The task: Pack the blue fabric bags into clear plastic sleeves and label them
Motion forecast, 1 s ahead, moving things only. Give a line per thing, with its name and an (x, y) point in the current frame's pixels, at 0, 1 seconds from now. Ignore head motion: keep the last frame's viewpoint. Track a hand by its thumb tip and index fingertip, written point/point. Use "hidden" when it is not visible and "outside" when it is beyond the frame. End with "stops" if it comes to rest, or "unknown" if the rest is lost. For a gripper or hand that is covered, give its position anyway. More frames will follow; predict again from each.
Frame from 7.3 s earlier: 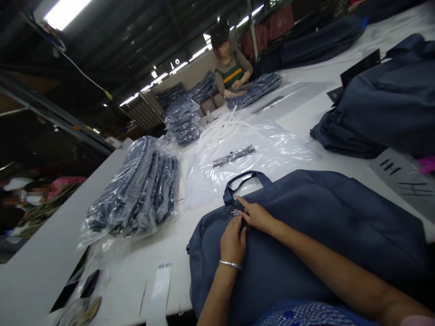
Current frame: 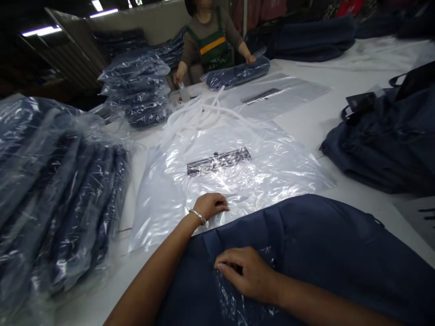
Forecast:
blue fabric bag: (292, 267) (274, 253)
left hand: (229, 207)/(225, 207) (221, 184)/(221, 187)
right hand: (219, 268)/(214, 271) (241, 193)/(240, 185)

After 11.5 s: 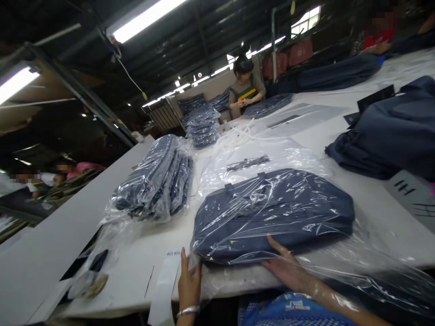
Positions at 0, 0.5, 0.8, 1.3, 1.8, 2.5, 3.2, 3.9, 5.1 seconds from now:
clear plastic sleeve: (279, 228) (256, 225) (254, 224) (253, 219) (258, 220) (262, 232) (266, 231) (257, 233) (262, 226)

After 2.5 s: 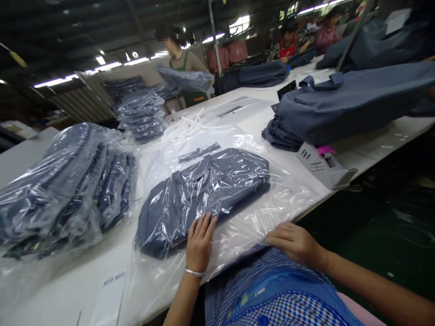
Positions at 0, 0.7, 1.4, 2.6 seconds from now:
left hand: (205, 232)/(216, 217) (206, 286)/(212, 276) (177, 257)/(172, 242) (175, 235)/(167, 222)
right hand: (276, 242)/(263, 239) (245, 229)/(234, 218) (280, 197)/(274, 185) (262, 179)/(263, 163)

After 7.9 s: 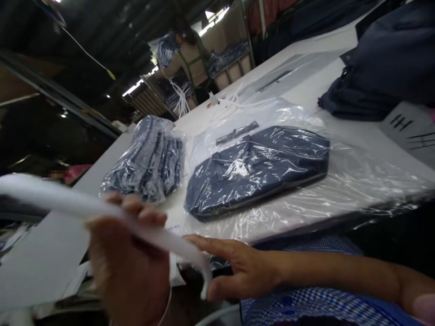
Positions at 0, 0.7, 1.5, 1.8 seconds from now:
clear plastic sleeve: (268, 183) (255, 193) (262, 192) (261, 189)
long white strip: hidden outside (407, 200) (374, 213)
right hand: (210, 297)/(188, 243) outside outside/(420, 220) (415, 242)/(395, 226)

